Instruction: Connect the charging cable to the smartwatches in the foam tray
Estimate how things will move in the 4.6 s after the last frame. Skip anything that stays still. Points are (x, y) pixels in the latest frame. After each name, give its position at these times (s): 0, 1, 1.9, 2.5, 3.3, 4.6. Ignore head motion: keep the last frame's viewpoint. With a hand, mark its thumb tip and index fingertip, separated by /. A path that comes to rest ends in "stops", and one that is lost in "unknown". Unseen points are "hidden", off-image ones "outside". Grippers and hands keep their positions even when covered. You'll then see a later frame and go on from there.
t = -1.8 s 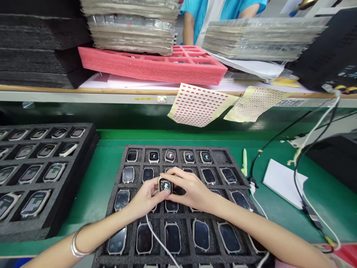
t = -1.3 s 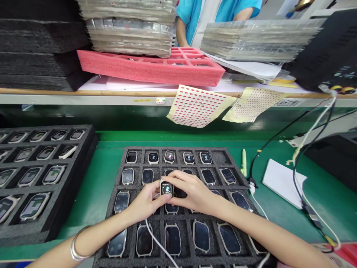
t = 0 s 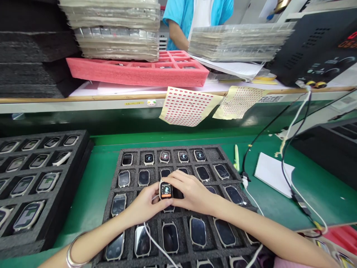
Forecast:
black charging dock with white cable: (165, 195) (166, 191) hidden hidden (167, 195) (161, 181)
silver square smartwatch: (166, 191) (215, 154) stops
silver square smartwatch: (221, 171) (226, 173) (161, 186) (160, 194) (181, 182) hidden
silver square smartwatch: (202, 173) (202, 173) (202, 173) (202, 173) hidden (198, 165)
left hand: (173, 201)/(173, 191) (173, 206)/(172, 199) (167, 191)/(167, 188) (168, 202)/(167, 197) (172, 216)/(172, 194) (167, 195)/(168, 185)
right hand: (168, 201)/(161, 183) (228, 180)/(216, 167) (163, 192)/(157, 180) (163, 203)/(157, 186) (184, 194)/(178, 176) (195, 173)/(189, 162)

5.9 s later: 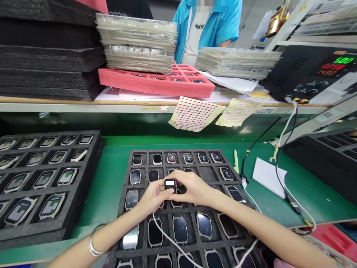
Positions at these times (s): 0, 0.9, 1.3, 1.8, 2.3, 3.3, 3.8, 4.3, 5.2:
silver square smartwatch: (170, 186) (185, 190) (210, 175) stops
silver square smartwatch: (191, 175) (191, 175) (191, 175) (191, 174) (170, 184) (170, 188) (171, 189) (172, 190) (194, 174)
left hand: (178, 190)/(176, 188) (180, 206)/(177, 194) (176, 194)/(178, 191) (179, 200)/(178, 190) (176, 190)/(176, 189) (176, 191)/(176, 188) unknown
right hand: (169, 197)/(168, 182) (187, 195)/(183, 181) (208, 179)/(205, 169) (190, 180)/(186, 170) (172, 194)/(165, 183) (172, 199)/(165, 181) (171, 198)/(165, 181) (173, 199)/(167, 182) (187, 180)/(181, 171)

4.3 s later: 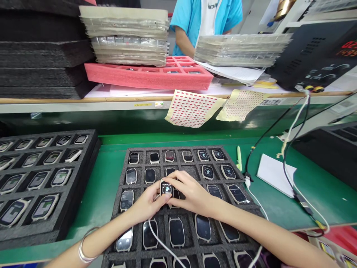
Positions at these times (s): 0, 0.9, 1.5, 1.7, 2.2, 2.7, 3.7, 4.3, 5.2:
black charging dock with white cable: hidden (164, 189) (157, 187) hidden hidden hidden hidden (144, 193) hidden
silver square smartwatch: (166, 190) (191, 173) (190, 171) stops
silver square smartwatch: (170, 171) (170, 171) (164, 184) (161, 185) (160, 187) (160, 188) (162, 184) (165, 179) (170, 172)
silver square smartwatch: (150, 175) (150, 175) (150, 175) (150, 175) (150, 175) (150, 175) (150, 175) (148, 175) (141, 195)
left hand: (172, 193)/(176, 182) (170, 197)/(170, 194) (168, 200)/(168, 188) (166, 191)/(167, 182) (166, 191)/(166, 187) (165, 191)/(166, 188) (166, 194)/(167, 183) (151, 200)/(152, 195) (147, 197)/(149, 195)
right hand: (168, 199)/(162, 182) (184, 179)/(178, 169) (168, 190)/(160, 175) (163, 195)/(155, 181) (162, 197)/(155, 181) (163, 198)/(154, 178) (162, 192)/(157, 176) (153, 181)/(148, 173) (144, 204)/(137, 190)

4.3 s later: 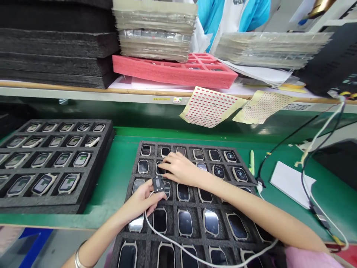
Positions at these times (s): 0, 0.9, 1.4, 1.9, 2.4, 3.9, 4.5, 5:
black charging dock with white cable: (158, 184) hidden hidden hidden (141, 189) hidden hidden hidden
silver square smartwatch: (161, 168) (155, 185) (155, 190) (155, 191) (163, 167) (155, 167) stops
silver square smartwatch: (143, 167) (143, 167) (143, 167) (143, 167) (143, 167) (139, 196) (139, 195) (142, 187)
left hand: (166, 191)/(165, 187) (162, 187)/(162, 187) (160, 191)/(162, 187) (160, 192)/(162, 187) (149, 199)/(150, 193) (144, 199)/(146, 195) (143, 198)/(144, 200) (140, 181)/(148, 200)
right hand: (166, 175)/(161, 167) (158, 194)/(152, 181) (157, 199)/(152, 185) (158, 198)/(152, 184) (163, 171)/(158, 162) (141, 203)/(132, 194) (141, 204)/(130, 191) (139, 191)/(138, 183)

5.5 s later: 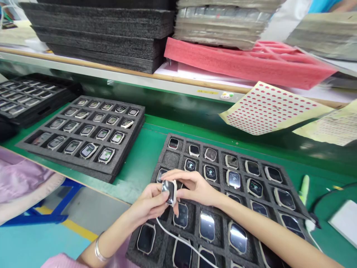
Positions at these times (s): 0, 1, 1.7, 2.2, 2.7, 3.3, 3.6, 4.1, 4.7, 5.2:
black charging dock with white cable: (167, 189) hidden (167, 192) hidden hidden (169, 189) (177, 208) (169, 195) hidden hidden
silver square smartwatch: (171, 192) (171, 195) (171, 194) (168, 193) (164, 172) (140, 157) stops
silver square smartwatch: (162, 175) (162, 175) (162, 175) (162, 175) (162, 175) (162, 175) (162, 177) (162, 178) (170, 190) (168, 191)
right hand: (177, 197)/(165, 181) (179, 203)/(167, 184) (176, 200)/(167, 183) (175, 195)/(165, 181) (163, 180)/(158, 168) (152, 166)/(152, 161) (168, 184)/(162, 172) (169, 183)/(161, 175) (178, 195)/(165, 182) (174, 200)/(164, 185)

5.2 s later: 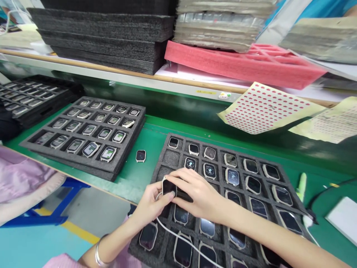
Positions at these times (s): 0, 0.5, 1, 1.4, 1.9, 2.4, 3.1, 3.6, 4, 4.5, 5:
black foam tray of smartwatches: (221, 211) (222, 203) (223, 197) stops
silver square smartwatch: (169, 188) (170, 186) (176, 187) (175, 186) (173, 185) (177, 169) (176, 164) stops
silver square smartwatch: (189, 184) (189, 184) (189, 184) (189, 184) (189, 184) (189, 184) (191, 172) (185, 190) (184, 190) stops
left hand: (175, 192)/(176, 190) (176, 190)/(175, 195) (184, 191)/(180, 194) (183, 190)/(180, 192) (179, 188)/(177, 191) unknown

